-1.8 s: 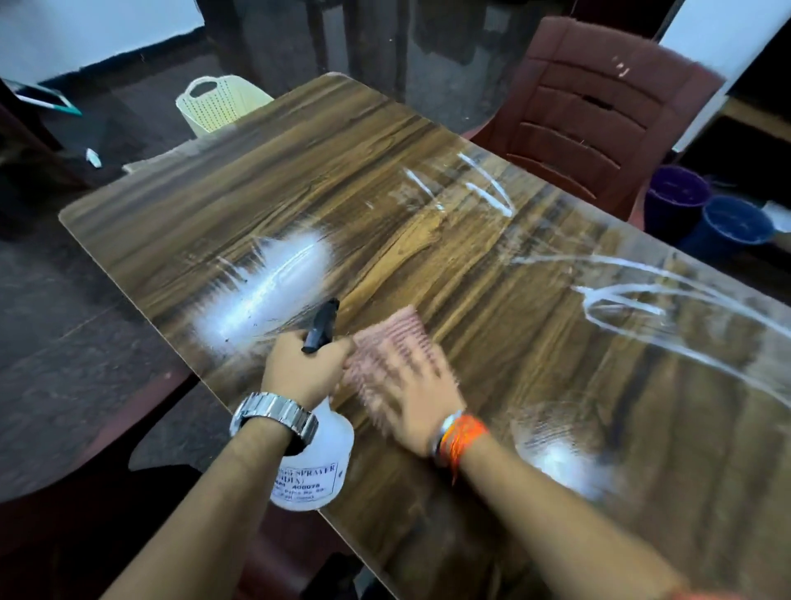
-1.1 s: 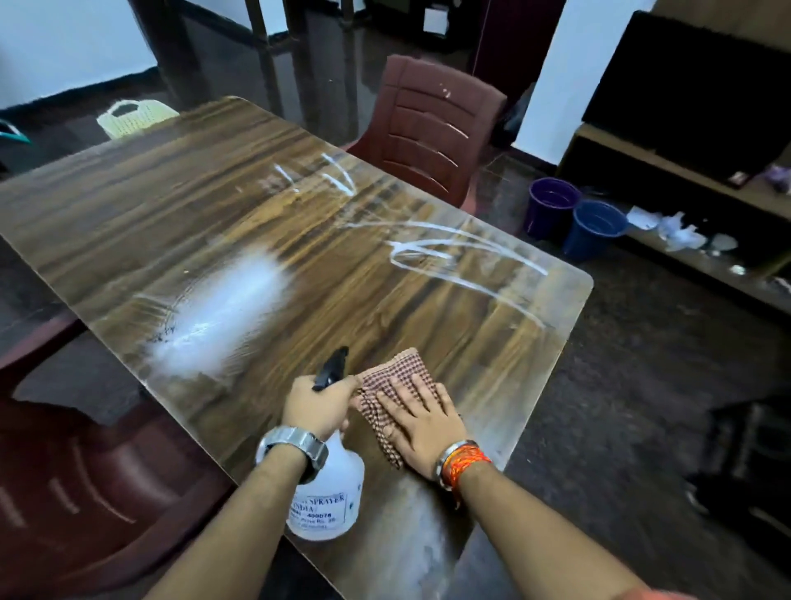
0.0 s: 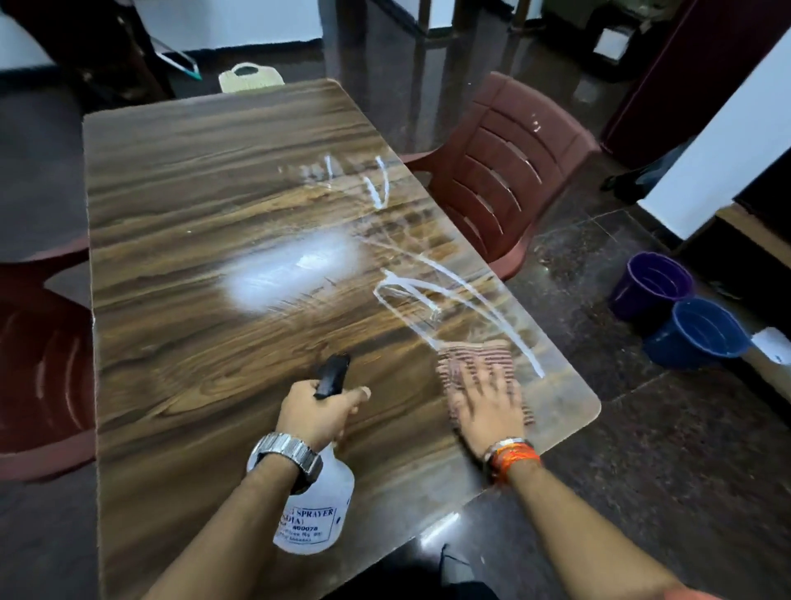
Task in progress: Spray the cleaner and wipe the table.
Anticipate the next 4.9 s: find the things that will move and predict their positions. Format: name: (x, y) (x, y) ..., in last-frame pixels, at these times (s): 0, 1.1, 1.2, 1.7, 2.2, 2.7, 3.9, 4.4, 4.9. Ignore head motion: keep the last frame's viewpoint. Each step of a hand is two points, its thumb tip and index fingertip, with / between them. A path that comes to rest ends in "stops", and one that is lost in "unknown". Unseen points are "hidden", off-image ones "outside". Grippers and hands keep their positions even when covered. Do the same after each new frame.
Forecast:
white spray bottle with black nozzle: (319, 495) (306, 495) (317, 496) (487, 528) (562, 521) (539, 425) (510, 302) (452, 253) (406, 211)
red checkered cloth: (480, 377) (292, 367) (333, 323) (451, 419) (518, 411) (492, 299) (398, 205) (353, 180) (309, 180)
left hand: (366, 387)/(354, 407) (303, 396)/(295, 413) (313, 395)/(310, 409) (447, 422)/(454, 436) (516, 417)/(520, 430) (490, 341)/(505, 360) (450, 252)/(459, 275) (401, 222)/(411, 233) (361, 182)/(367, 193)
right hand: (459, 393)/(466, 362) (297, 409)/(277, 393) (333, 350)/(319, 325) (461, 468)/(432, 443) (530, 456)/(498, 431) (495, 319)/(476, 298) (397, 219)/(379, 210) (358, 193)/(338, 185) (323, 189)/(300, 188)

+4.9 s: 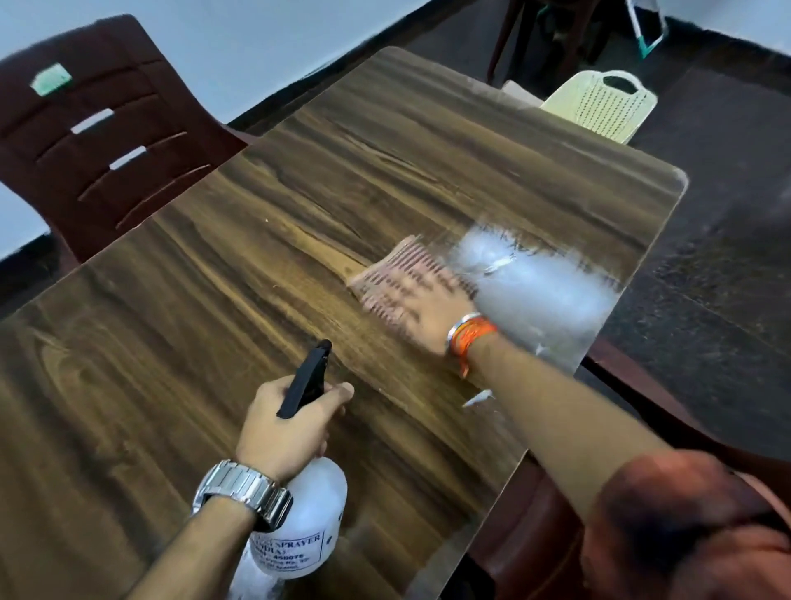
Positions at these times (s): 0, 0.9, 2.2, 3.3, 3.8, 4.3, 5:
white spray bottle with black nozzle: (302, 507) (345, 550) outside outside outside outside outside
red checkered cloth: (402, 285) (563, 308) outside outside outside outside outside
left hand: (350, 383)/(337, 405) (397, 421)/(381, 438) outside outside outside outside outside
right hand: (397, 310)/(383, 282) (538, 325)/(535, 294) outside outside outside outside outside

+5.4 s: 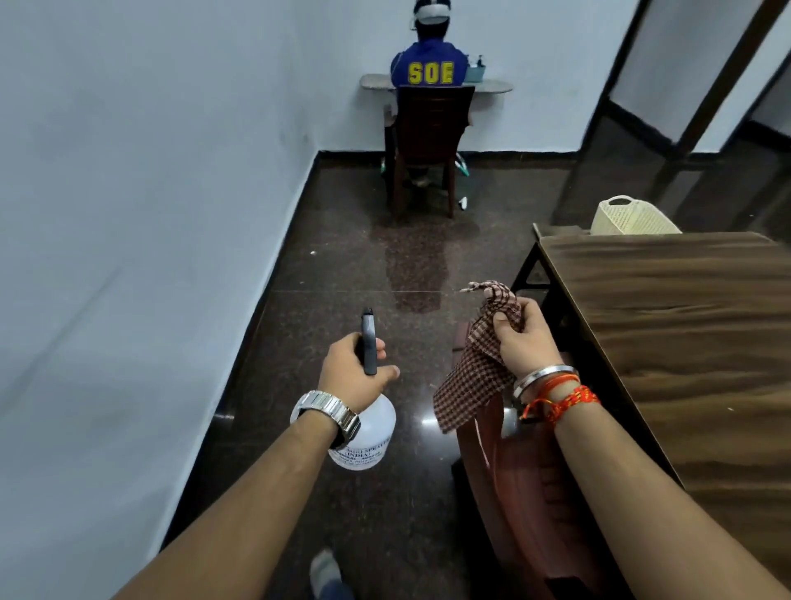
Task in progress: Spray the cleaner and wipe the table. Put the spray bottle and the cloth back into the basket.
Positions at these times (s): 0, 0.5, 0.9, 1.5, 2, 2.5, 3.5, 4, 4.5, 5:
white spray bottle with black nozzle: (365, 426) (371, 272) (422, 224) (483, 176) (536, 165) (608, 176) (626, 228) stops
red checkered cloth: (480, 359) (434, 257) (480, 227) (542, 164) (592, 179) (647, 198) (632, 245) stops
grey-brown woven placemat: (562, 230) (562, 230) (562, 230) (562, 230) (562, 230) (562, 230) (562, 230) (562, 230) (571, 244) (591, 210)
left hand: (398, 369)/(384, 348) (402, 241)/(398, 223) (449, 203)/(449, 190) (506, 159)/(509, 151) (562, 155)/(566, 145) (622, 168)/(633, 163) (621, 221)/(638, 218) (599, 204)/(600, 201) (546, 236)/(545, 230) (585, 207)/(589, 211)
right hand: (494, 312)/(499, 306) (438, 257)/(453, 232) (479, 221)/(491, 206) (562, 162)/(550, 148) (598, 178)/(598, 172) (644, 192)/(651, 194) (624, 242)/(632, 247) (621, 228)/(622, 228) (567, 259)/(581, 269) (587, 225)/(590, 229)

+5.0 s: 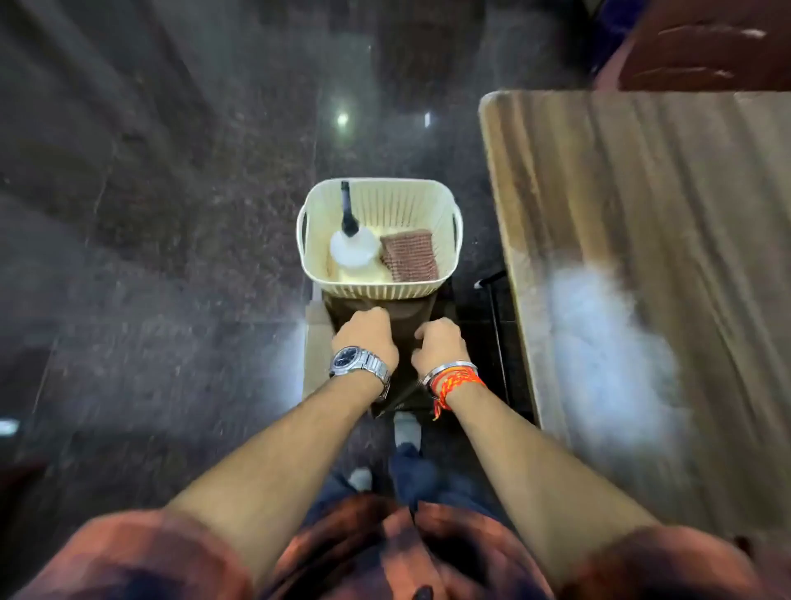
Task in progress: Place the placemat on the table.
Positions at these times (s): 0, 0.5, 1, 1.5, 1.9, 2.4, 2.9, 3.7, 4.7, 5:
grey-brown woven placemat: (395, 336) (628, 369) outside outside outside outside outside outside outside outside
left hand: (379, 342)/(380, 332) (575, 254)/(599, 234) outside outside outside outside outside outside (726, 384)/(685, 323) (504, 426)/(458, 375)
right hand: (421, 350)/(417, 339) (698, 395)/(728, 377) outside outside outside outside outside outside (771, 377)/outside (544, 427)/(565, 370)

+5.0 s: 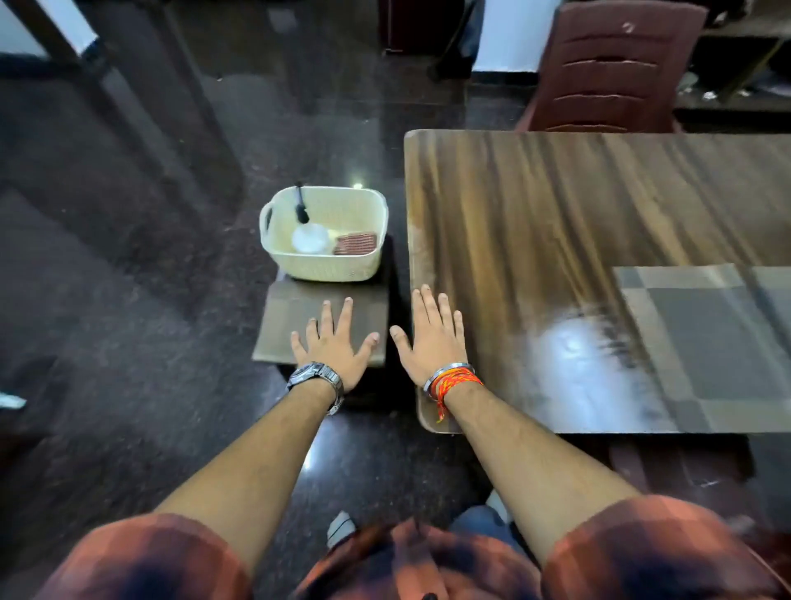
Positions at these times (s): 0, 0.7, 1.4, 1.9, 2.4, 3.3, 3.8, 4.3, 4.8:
grey-brown woven placemat: (315, 319) (317, 317) (259, 299) (168, 135) (267, 49) (459, 15) (568, 44) (643, 105) (633, 161)
left hand: (375, 332)/(347, 298) (289, 351)/(260, 335) (237, 309)/(237, 307) (141, 136)/(136, 143) (252, 41)/(244, 44) outside (589, 6)/(582, 12) (663, 77)/(677, 75) (632, 153)/(656, 157)
right hand: (397, 326)/(418, 289) (344, 351)/(360, 330) (262, 307)/(267, 299) (188, 142)/(185, 143) (282, 56)/(286, 58) (476, 39)/(480, 35) (579, 63)/(602, 65) (685, 114)/(732, 127) (643, 161)/(670, 174)

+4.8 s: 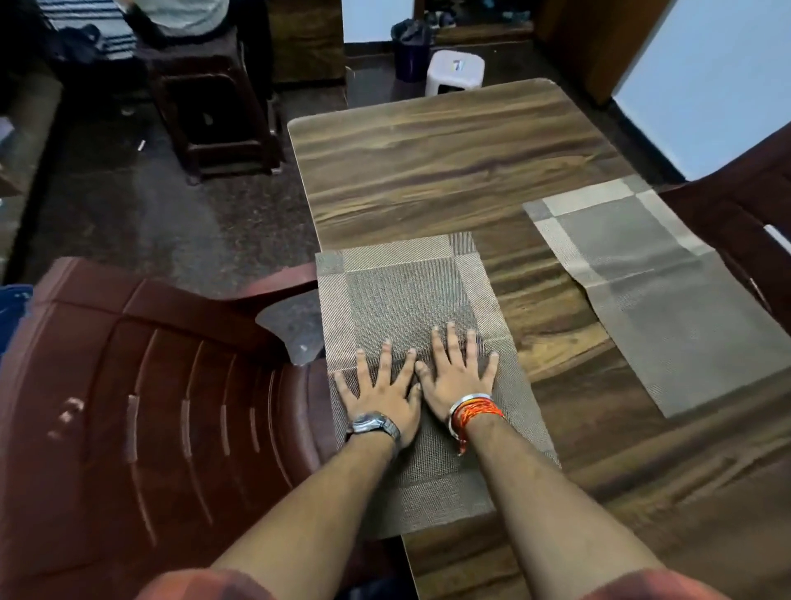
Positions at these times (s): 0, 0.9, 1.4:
grey-brown woven placemat: (426, 377) (441, 352) (439, 351)
left hand: (418, 380)/(411, 345) (439, 356)/(423, 322) (440, 360)/(424, 324)
right hand: (420, 362)/(435, 328) (438, 334)/(449, 301) (439, 336)/(451, 303)

